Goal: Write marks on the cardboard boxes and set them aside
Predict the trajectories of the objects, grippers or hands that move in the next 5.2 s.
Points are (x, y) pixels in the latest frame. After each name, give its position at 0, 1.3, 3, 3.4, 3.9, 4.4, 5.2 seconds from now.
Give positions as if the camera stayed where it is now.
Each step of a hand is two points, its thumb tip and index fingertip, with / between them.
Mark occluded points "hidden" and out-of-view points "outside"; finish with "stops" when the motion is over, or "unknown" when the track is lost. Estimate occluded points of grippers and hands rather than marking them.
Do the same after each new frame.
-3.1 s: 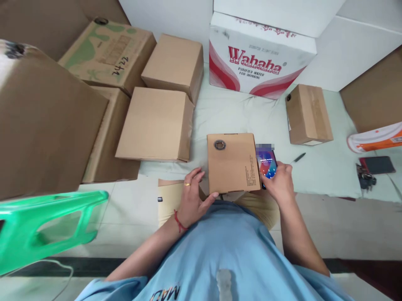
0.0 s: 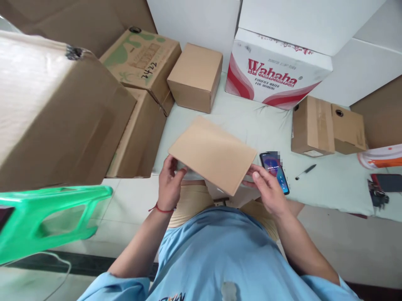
plain taped cardboard box with torn corner: (212, 156) (230, 159) (235, 169) (230, 165) (226, 173) (228, 169) (229, 166)
left hand: (183, 166)/(176, 152) (191, 178)/(192, 167) (207, 192)/(192, 180) (202, 186)/(190, 173) (173, 176)/(173, 160) (190, 175)/(186, 163) (189, 182)/(186, 168)
right hand: (254, 170)/(248, 164) (274, 187)/(273, 163) (290, 195)/(273, 175) (271, 182)/(261, 169) (260, 186)/(259, 170) (269, 195)/(272, 174) (285, 180)/(268, 168)

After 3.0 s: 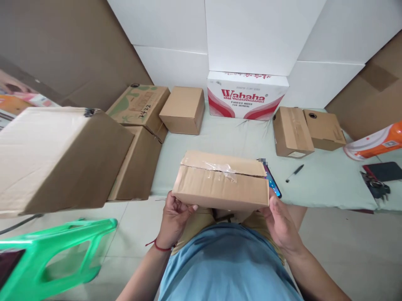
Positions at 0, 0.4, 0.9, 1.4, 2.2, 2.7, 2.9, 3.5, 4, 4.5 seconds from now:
plain taped cardboard box with torn corner: (222, 180) (214, 176) (209, 183) (211, 179) (211, 176) (199, 175) (201, 177) (212, 177) stops
pen with black grip and clear barrel: (295, 173) (295, 173) (295, 173) (295, 173) (295, 173) (295, 173) (295, 173) (294, 173) (336, 166) (263, 152)
left hand: (198, 205)/(184, 195) (190, 198)/(177, 187) (159, 190)/(161, 177) (179, 189)/(177, 180) (178, 197)/(172, 183) (178, 212)/(180, 190) (191, 219)/(184, 192) (229, 209)/(232, 204) (231, 184)/(235, 175) (226, 182)/(229, 163)
right hand: (271, 195)/(256, 179) (254, 186)/(247, 176) (246, 192)/(246, 177) (252, 198)/(249, 178) (261, 181)/(249, 173) (232, 202)/(234, 198) (229, 218)/(235, 223) (297, 173)/(294, 170) (318, 165)/(327, 171) (251, 150)/(257, 149)

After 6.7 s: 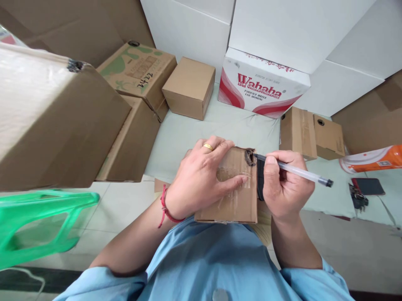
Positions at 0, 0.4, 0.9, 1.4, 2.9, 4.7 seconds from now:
plain taped cardboard box with torn corner: (227, 184) (227, 180) (238, 172) (235, 178) (221, 180) (296, 149)
black smartphone: (261, 181) (261, 181) (261, 181) (262, 174) (276, 218) (256, 176)
pen with black grip and clear barrel: (292, 169) (295, 179) (293, 176) (291, 173) stops
left hand: (242, 175)/(235, 148) (235, 167)/(225, 144) (244, 155)/(238, 136) (241, 159)/(236, 141) (234, 158)/(235, 143) (209, 160)/(208, 159)
right hand: (270, 159)/(266, 160) (289, 174)/(285, 169) (286, 181)/(293, 170) (256, 184)/(271, 174) (236, 215)/(282, 194) (328, 174)/(319, 164)

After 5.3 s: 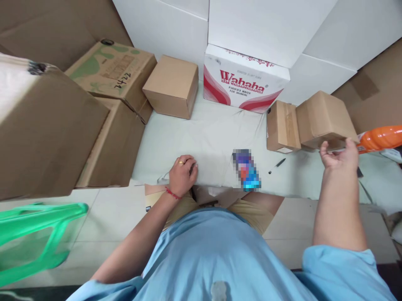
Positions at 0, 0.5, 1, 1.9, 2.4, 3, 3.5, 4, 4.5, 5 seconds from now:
plain taped cardboard box with torn corner: (308, 129) (326, 122) stops
plain taped cardboard box: (171, 86) (171, 86) (171, 86) (183, 79) (182, 79) (185, 89) (204, 162) (204, 159) (219, 158) (199, 158)
left hand: (196, 164)/(197, 164) (196, 165)/(198, 164) (190, 98)/(155, 79) (184, 96)/(157, 78) (207, 88)/(176, 61) (208, 101)/(183, 77) (184, 196)/(204, 163) (167, 188)/(177, 177) (189, 190)/(181, 165) (144, 173)/(171, 169)

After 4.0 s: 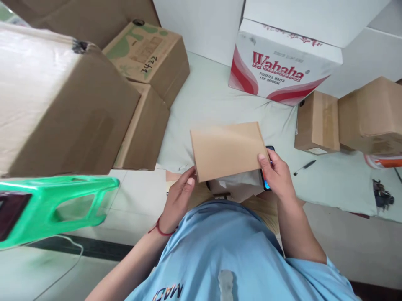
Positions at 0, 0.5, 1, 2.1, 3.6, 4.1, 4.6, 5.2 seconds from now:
plain taped cardboard box: (229, 152) (247, 153) (226, 151) (247, 160) (234, 174) (227, 177) (240, 153) (249, 158)
left hand: (191, 178)/(199, 167) (214, 183)/(206, 156) (172, 162)/(195, 159) (209, 188)/(205, 163) (200, 178)/(194, 165) unknown
right hand: (260, 154)/(257, 150) (275, 170)/(278, 161) (267, 185)/(270, 167) (290, 175)/(280, 173) (267, 208)/(266, 184) (263, 219)/(269, 180) (248, 194)/(250, 179) (311, 171)/(306, 162)

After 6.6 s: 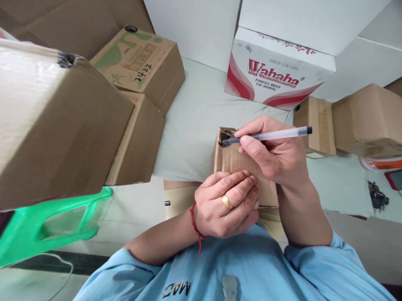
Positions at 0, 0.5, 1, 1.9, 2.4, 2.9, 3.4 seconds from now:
pen with black grip and clear barrel: (267, 136) (277, 137) (267, 133) (273, 144) (270, 148) (307, 167) (301, 180)
right hand: (241, 137)/(239, 144) (248, 140)/(246, 148) (245, 132)/(242, 138) (249, 141)/(246, 148) (246, 143)/(243, 150) (301, 167)/(294, 159) (306, 182)/(303, 168)

